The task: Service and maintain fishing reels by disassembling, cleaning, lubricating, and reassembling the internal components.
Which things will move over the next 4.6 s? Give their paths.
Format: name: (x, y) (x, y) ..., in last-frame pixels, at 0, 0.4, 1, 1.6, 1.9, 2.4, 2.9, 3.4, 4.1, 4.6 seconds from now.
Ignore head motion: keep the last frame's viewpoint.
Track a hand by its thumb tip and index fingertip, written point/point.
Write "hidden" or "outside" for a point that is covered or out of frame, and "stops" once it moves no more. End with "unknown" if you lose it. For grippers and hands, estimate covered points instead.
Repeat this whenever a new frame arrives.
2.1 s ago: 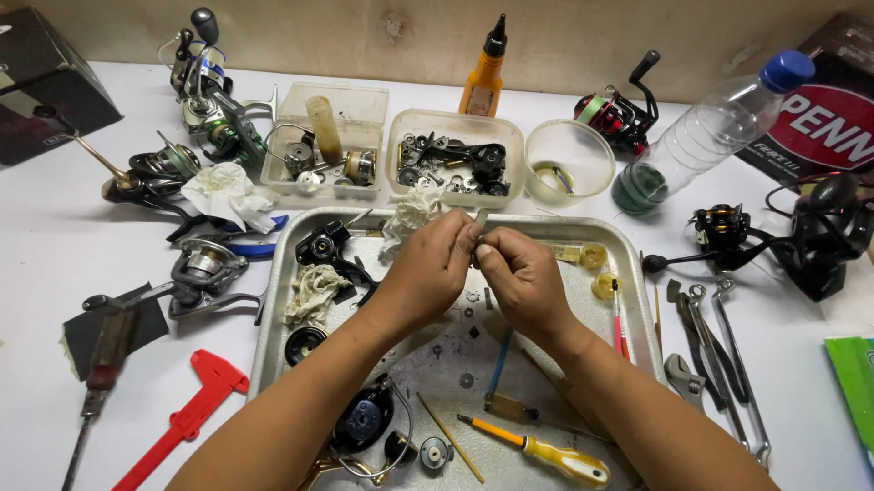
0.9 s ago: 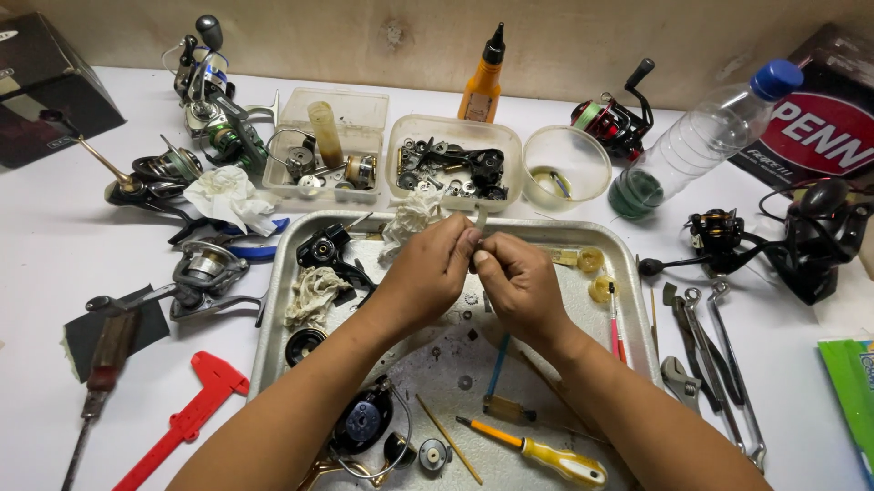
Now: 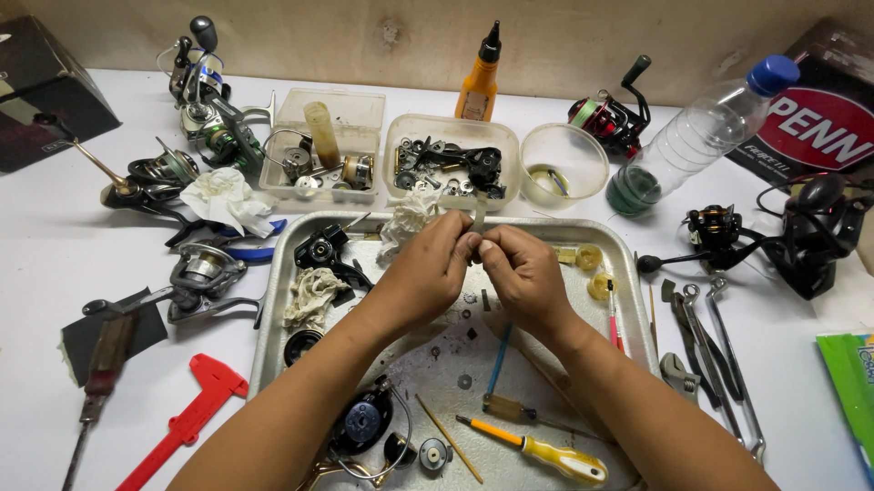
right hand: (487, 233)/(479, 261) (475, 245)/(474, 272) (488, 238)/(482, 262) (482, 245)/(478, 269) (480, 245)/(479, 270) (477, 249)/(479, 274) (476, 249)/(479, 275) (482, 243)/(481, 269) (507, 222)/(496, 242) (495, 228)/(490, 239)

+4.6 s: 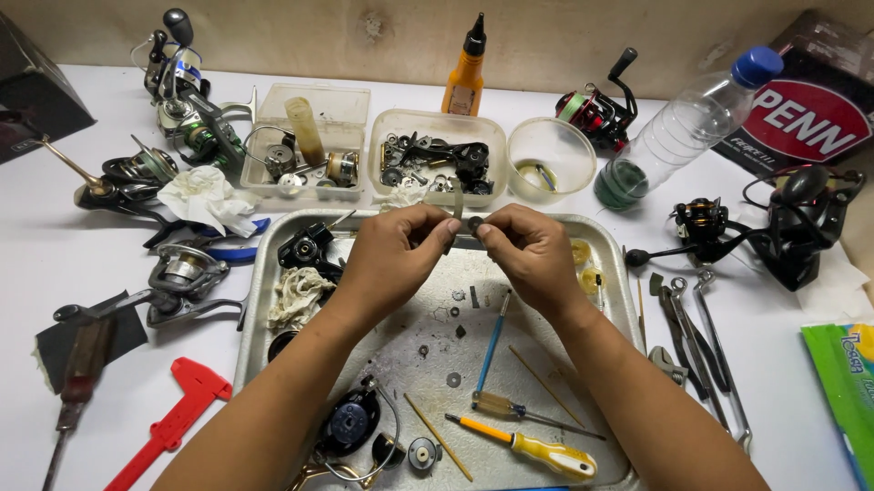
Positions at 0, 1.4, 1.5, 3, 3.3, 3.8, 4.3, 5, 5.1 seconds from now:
thin curved grey strip: (456, 213) (468, 214) (469, 217) (473, 226) (472, 226) (472, 222) (473, 221) (475, 228) (473, 230)
left hand: (454, 221)/(460, 226) (466, 223)/(469, 217) (466, 226)/(470, 219) (470, 226)/(477, 234) (475, 228)/(479, 231) (472, 227)/(479, 229) (477, 228)/(479, 229) (478, 236)/(484, 236) (474, 231)/(483, 240)
right hand: (482, 225)/(476, 235) (473, 228)/(476, 212) (474, 229)/(475, 213) (478, 238)/(479, 226) (480, 232)/(482, 223) (478, 234)/(479, 221) (482, 229)/(480, 221) (484, 237)/(484, 226) (474, 241)/(476, 233)

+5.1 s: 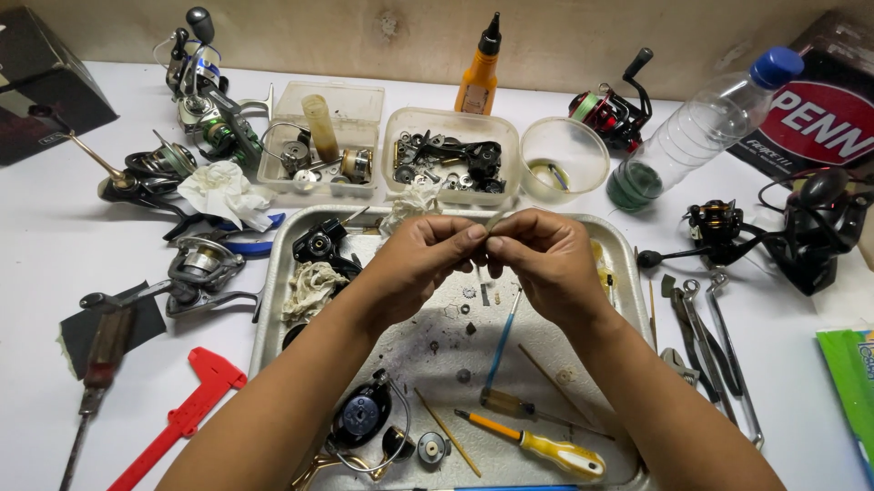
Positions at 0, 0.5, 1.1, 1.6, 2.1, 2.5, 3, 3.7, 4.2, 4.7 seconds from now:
thin curved grey strip: (486, 229) (483, 223) (484, 225) (487, 227) (488, 228) (482, 226) (490, 229) (485, 247) (487, 238) (488, 235)
left hand: (488, 230)/(497, 240) (483, 225)/(488, 225) (488, 229)/(492, 231) (490, 229)/(494, 233) (489, 228)/(494, 233) (485, 226)/(490, 224) (492, 235)/(500, 236) (480, 249)/(487, 246) (489, 247)/(495, 243) (495, 248)/(498, 245)

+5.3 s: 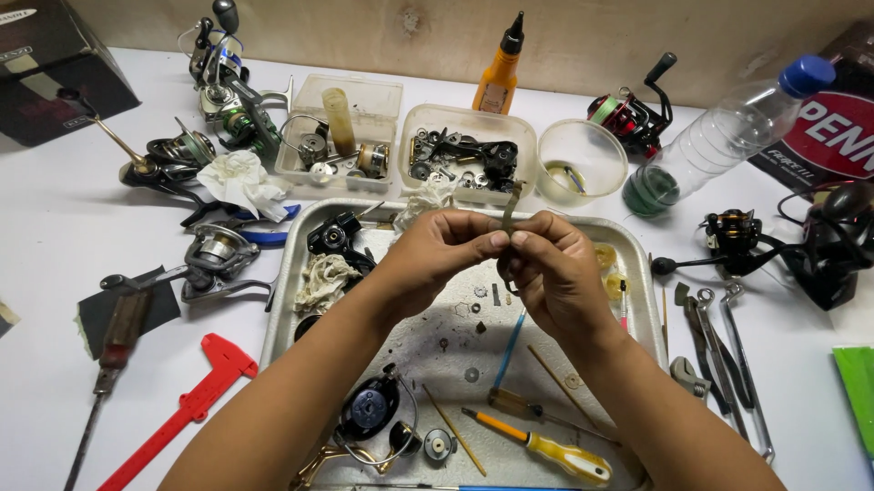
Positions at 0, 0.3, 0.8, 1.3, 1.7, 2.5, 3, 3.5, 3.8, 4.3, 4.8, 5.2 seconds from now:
left hand: (514, 239)/(517, 235) (509, 244)/(512, 241) (508, 233)/(510, 228) (500, 234)/(504, 234) (503, 239)/(506, 242) (507, 226)/(512, 230) (501, 225)/(504, 230) (498, 234)/(502, 244) (507, 231)/(508, 230) stops
right hand: (515, 238)/(516, 233) (513, 243)/(518, 235) (515, 233)/(512, 222) (507, 236)/(507, 229) (504, 243)/(504, 233) (509, 228)/(507, 223) (508, 231)/(508, 220) (497, 247)/(501, 235) (508, 229)/(506, 222) (505, 231)/(506, 219) stops

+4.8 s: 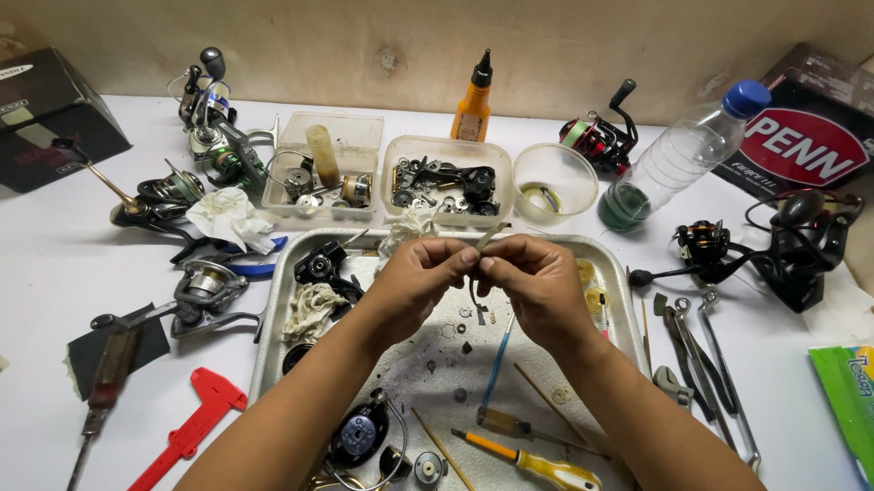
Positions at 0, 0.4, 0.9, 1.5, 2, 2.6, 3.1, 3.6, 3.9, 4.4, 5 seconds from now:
thin curved grey strip: (475, 256) (472, 256) (479, 250) (470, 258) (442, 224) (416, 317) stops
small dark washer: hidden hidden hidden hidden (493, 239) (484, 246) (471, 249) (469, 255) (482, 245) (458, 255) (467, 258)
crumpled stained white rag: (408, 228) (408, 228) (408, 228) (408, 228) (408, 228) (408, 228) (408, 228) (408, 228) (408, 228) (408, 228) (421, 255)
left hand: (483, 248)/(486, 257) (481, 249)/(487, 255) (483, 254)/(487, 257) (476, 259)/(481, 265) (451, 234)/(451, 203) (443, 272)/(444, 255) (467, 251)/(472, 234) (459, 262)/(462, 230) (455, 247)/(466, 224) (442, 243)/(439, 245) (406, 250)/(410, 228)
right hand: (479, 261)/(480, 249) (479, 258)/(479, 247) (483, 258)/(490, 235) (475, 275)/(501, 230) (502, 243)/(495, 227) (496, 245)/(492, 234) (479, 257)/(478, 244) (478, 250)/(468, 238) (489, 238)/(478, 246) (471, 256)/(459, 254) (471, 259)/(468, 248)

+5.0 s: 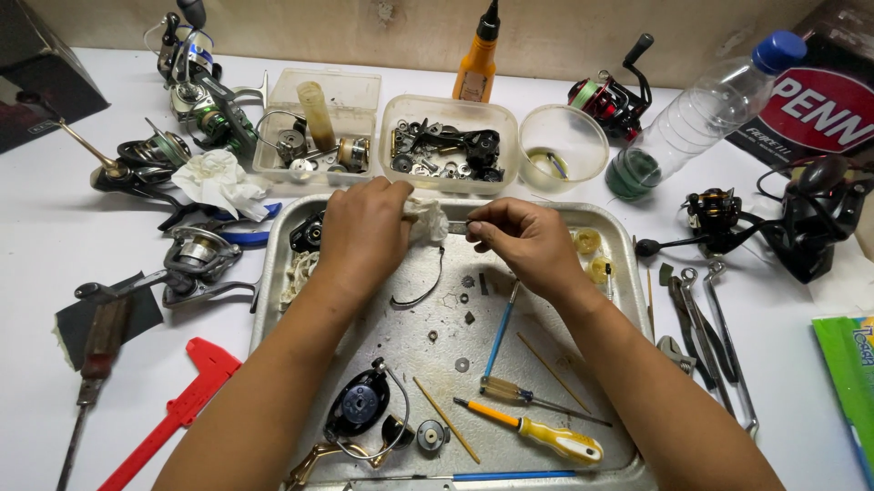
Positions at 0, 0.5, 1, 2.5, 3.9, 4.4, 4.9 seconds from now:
small dark washer: (470, 226) (471, 219) hidden hidden (491, 204) (480, 208) (464, 215)
crumpled stained white rag: (425, 221) (457, 254) (462, 246) (466, 216) (438, 208) (422, 204) (422, 204)
left hand: (405, 218)/(410, 194) (456, 228)/(466, 227) (467, 213)/(476, 206) (463, 214)/(468, 216) (424, 198)/(435, 186) (401, 198)/(427, 154) (461, 219)/(471, 204)
right hand: (473, 227)/(471, 215) (471, 227)/(472, 212) (482, 225)/(473, 203) (467, 231)/(465, 248) (496, 206)/(498, 200) (481, 214)/(481, 187) (468, 227)/(466, 203)

